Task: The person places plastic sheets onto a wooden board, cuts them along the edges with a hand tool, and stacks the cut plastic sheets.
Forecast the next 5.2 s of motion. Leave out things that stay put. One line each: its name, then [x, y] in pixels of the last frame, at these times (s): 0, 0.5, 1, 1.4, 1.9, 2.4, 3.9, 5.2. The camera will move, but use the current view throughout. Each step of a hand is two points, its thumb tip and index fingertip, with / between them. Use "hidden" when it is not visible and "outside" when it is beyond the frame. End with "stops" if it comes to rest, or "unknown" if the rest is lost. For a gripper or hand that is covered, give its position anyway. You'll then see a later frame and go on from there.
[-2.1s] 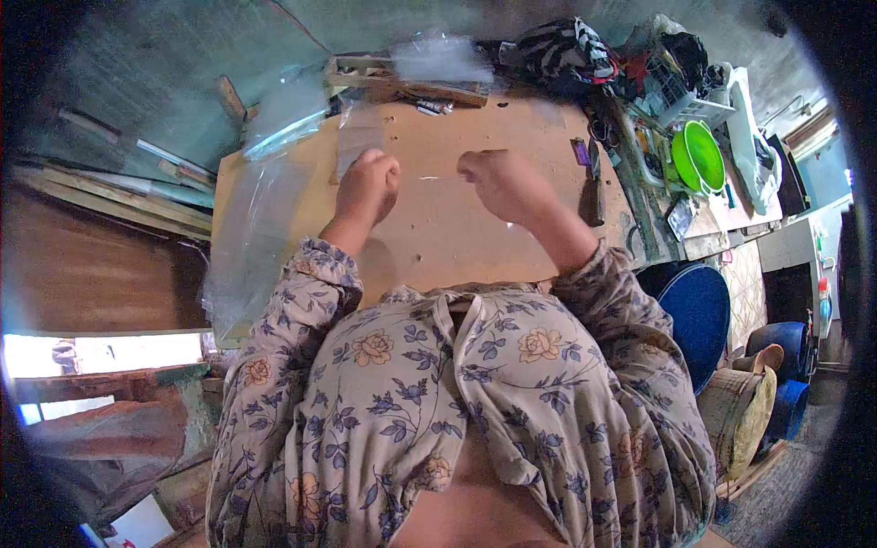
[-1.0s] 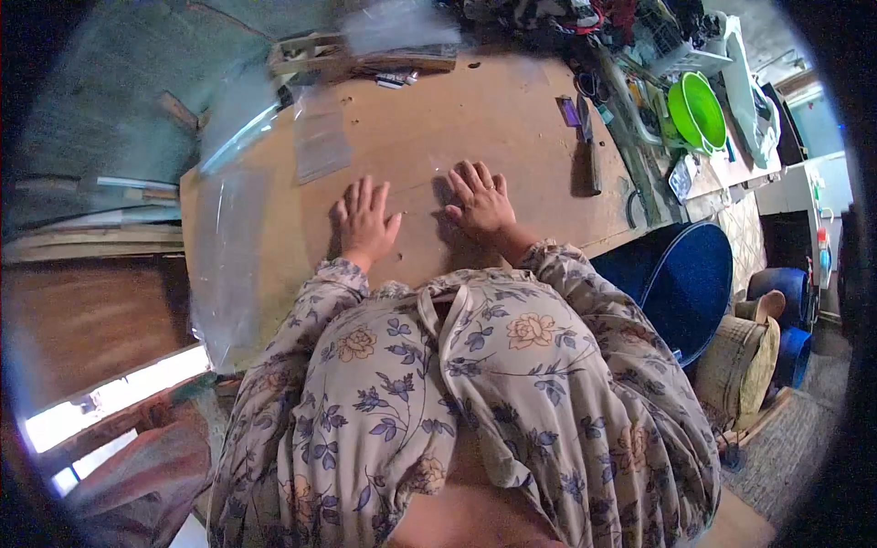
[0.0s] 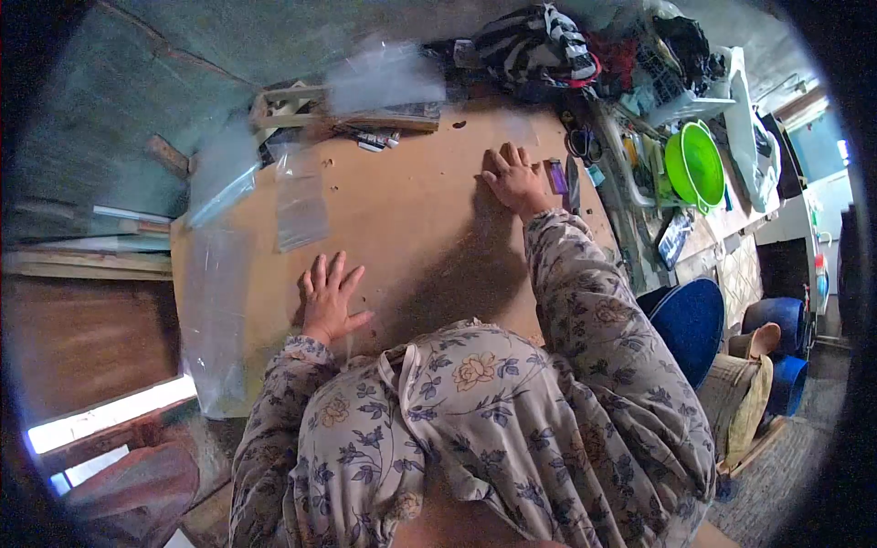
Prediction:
curved black stick tool: [617, 273] [617, 273] [617, 273] [617, 273] [617, 273] [617, 273] [615, 275] [507, 249]
clear plastic sheet: [432, 233] [433, 235] [471, 248] [496, 258] [498, 253] [491, 242] stops
left hand: [366, 314]/[358, 267] [362, 315]/[356, 270] [364, 304]/[363, 262] [459, 287]/[473, 251] [482, 273]/[491, 246] [489, 248]/[494, 223] unknown
right hand: [487, 174]/[496, 151] [511, 172]/[506, 166] [518, 245]/[516, 243] [528, 291]/[527, 282] [517, 285]/[525, 262] [515, 280]/[520, 249] [609, 281]/[619, 281] [513, 255]/[515, 249]

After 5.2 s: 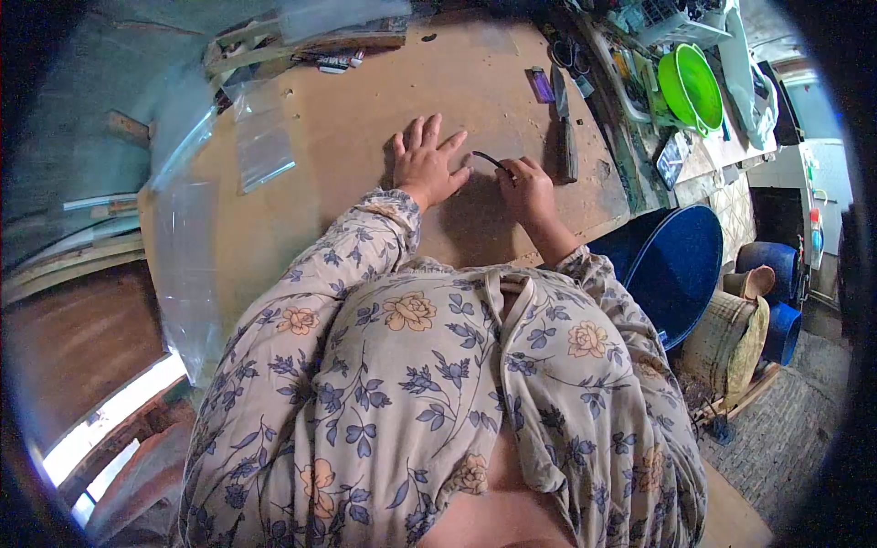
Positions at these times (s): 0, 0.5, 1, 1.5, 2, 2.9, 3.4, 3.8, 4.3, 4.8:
curved black stick tool: [493, 162] [515, 152] [532, 171] [527, 173] [526, 173] [526, 178] [528, 179] [536, 177] [553, 121] [414, 157]
clear plastic sheet: [476, 167] [476, 167] [476, 167] [476, 167] [476, 167] [481, 136] [451, 102] [421, 88] [447, 149] [392, 220]
left hand: [463, 168]/[462, 131] [464, 171]/[462, 132] [468, 180]/[471, 153] [474, 105]/[473, 69] [464, 58]/[463, 55] [492, 59]/[493, 53] [432, 25]/[426, 28] [407, 40]/[397, 54] [429, 121]/[433, 126] [378, 190]/[365, 194]
right hand: [500, 171]/[502, 165] [519, 167]/[523, 163] [530, 192]/[540, 184] [527, 193]/[534, 187] [523, 197]/[532, 191] [522, 203]/[530, 196] [523, 199]/[532, 194] [533, 194]/[539, 188] [543, 141]/[546, 129] [402, 198]/[418, 157]

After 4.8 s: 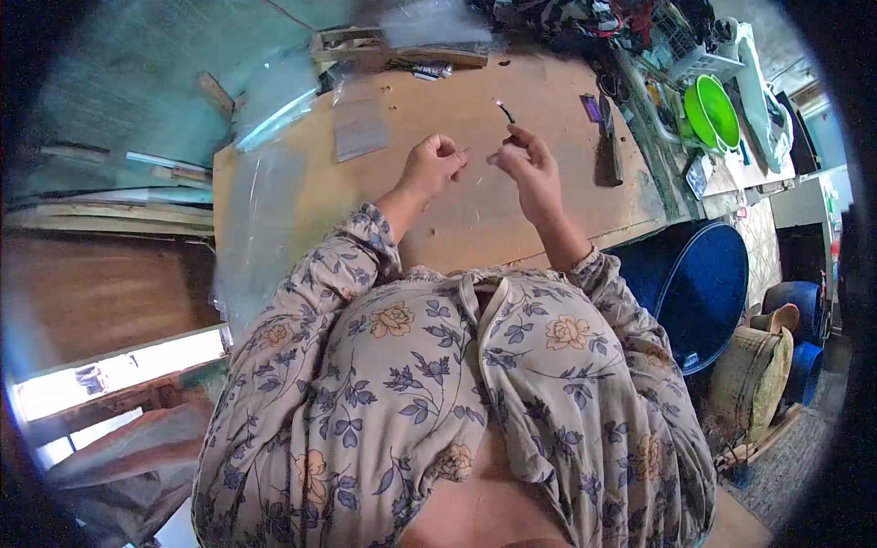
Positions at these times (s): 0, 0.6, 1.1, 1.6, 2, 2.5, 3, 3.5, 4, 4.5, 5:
curved black stick tool: [510, 119] [547, 134] [605, 104] [567, 89] [512, 100] [481, 122] [520, 128] [527, 169] stops
clear plastic sheet: [476, 181] [492, 185] [528, 111] [523, 152] [500, 168] [480, 186] [474, 182] [512, 178] stops
left hand: [471, 151]/[458, 155] [483, 153]/[477, 163] [502, 88]/[500, 94] [541, 123]/[532, 106] [499, 146]/[509, 135] [462, 175]/[467, 167] [416, 170]/[405, 163] [449, 180]/[438, 155] [426, 170]/[430, 149] [432, 178]/[431, 153] [434, 178]/[430, 151]
right hand: [496, 150]/[506, 129] [523, 170]/[539, 142] [585, 126]/[602, 107] [547, 115]/[562, 94] [506, 135]/[511, 108] [483, 161]/[480, 130] [510, 158]/[514, 138] [527, 188]/[527, 181] stops

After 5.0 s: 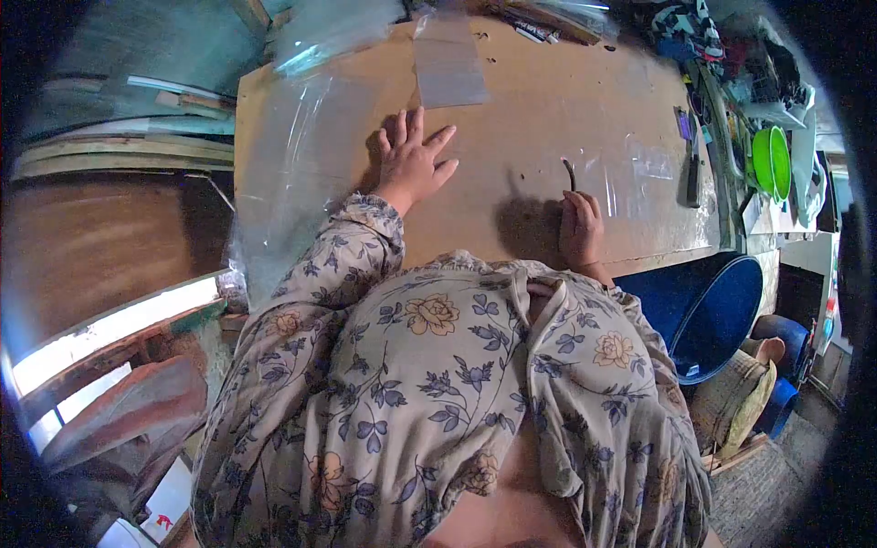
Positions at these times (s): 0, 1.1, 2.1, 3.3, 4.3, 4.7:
curved black stick tool: [571, 177] [484, 155] [489, 147] [701, 206] hidden hidden
clear plastic sheet: [537, 173] [537, 173] [537, 173] [537, 173] [515, 144] [343, 141]
left hand: [451, 162]/[451, 128] [445, 167]/[455, 131] [442, 170]/[454, 135] [470, 182]/[476, 173] [465, 149]/[444, 133] [278, 168]/[275, 159]
right hand: [568, 203]/[566, 192] [501, 168]/[490, 152] [500, 162]/[492, 148] [691, 208]/[697, 208] [564, 157]/[559, 132] [434, 108]/[438, 106]

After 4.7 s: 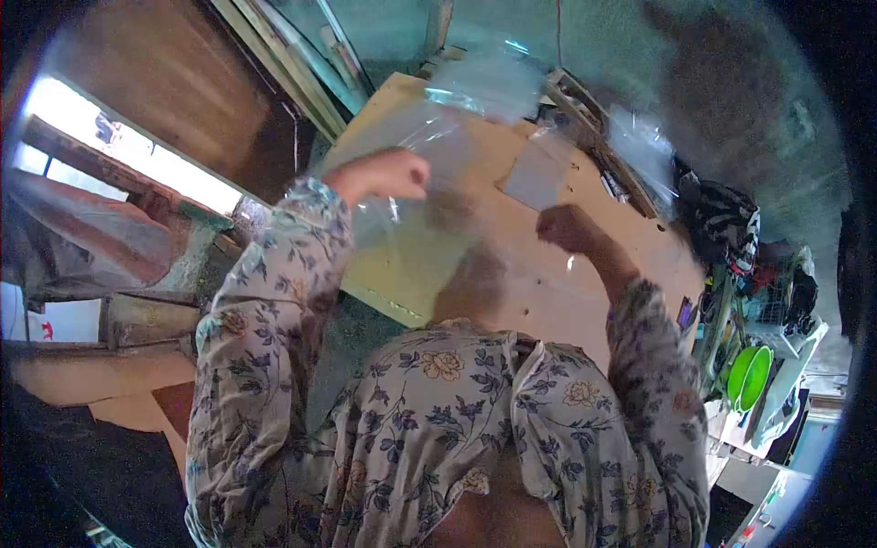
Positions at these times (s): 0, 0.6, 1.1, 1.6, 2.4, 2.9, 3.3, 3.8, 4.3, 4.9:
clear plastic sheet: [473, 212] [395, 172] stops
clear plastic sheet: [537, 171] [537, 171] [546, 183] [541, 254] [638, 260] [682, 298] [714, 341] [674, 282] [666, 292] [651, 280]
left hand: [418, 195]/[418, 185] [316, 207]/[312, 202] [379, 230]/[371, 218] [533, 243]/[534, 251] [538, 136]/[538, 141] [609, 336]/[641, 298] [555, 299]/[572, 268] [659, 293]/[657, 288] [650, 305]/[639, 295] [626, 291]/[617, 291]
right hand: [541, 233]/[544, 233] [471, 137]/[468, 134] [532, 234]/[545, 210] [557, 287]/[556, 264] [708, 336]/[703, 335] [713, 312]/[708, 316] [764, 408]/[768, 409] [685, 321]/[681, 322] [632, 326]/[623, 319] [671, 313]/[667, 306]

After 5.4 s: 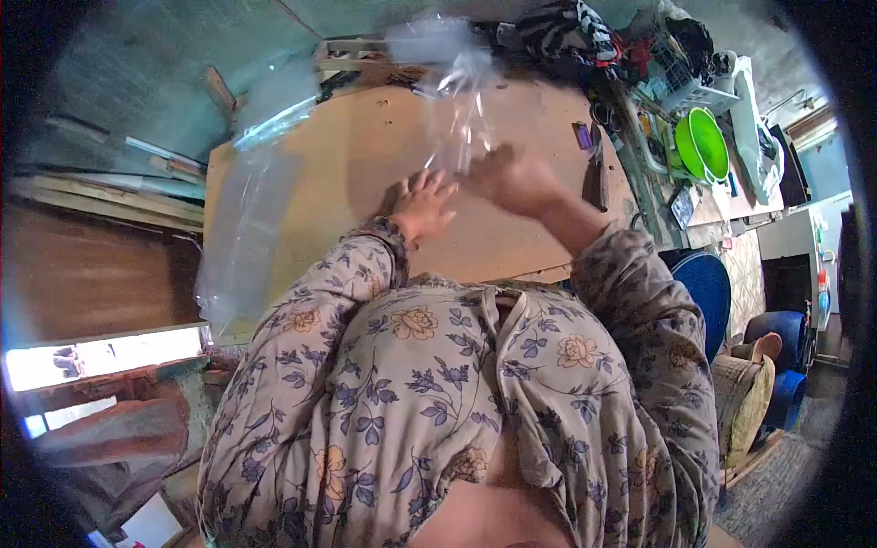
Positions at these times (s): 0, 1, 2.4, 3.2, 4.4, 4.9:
clear plastic sheet: [459, 123] [473, 194] [476, 200] [458, 156] [485, 150] [544, 182]
left hand: [452, 219]/[454, 188] [438, 226]/[426, 188] [415, 232]/[404, 197] [409, 169]/[406, 139] [435, 189]/[433, 185] [536, 182]/[541, 148]
right hand: [482, 181]/[473, 174] [506, 232]/[523, 205] [531, 230]/[546, 201] [513, 151]/[519, 132] [546, 104]/[547, 97] [577, 158]/[570, 155]

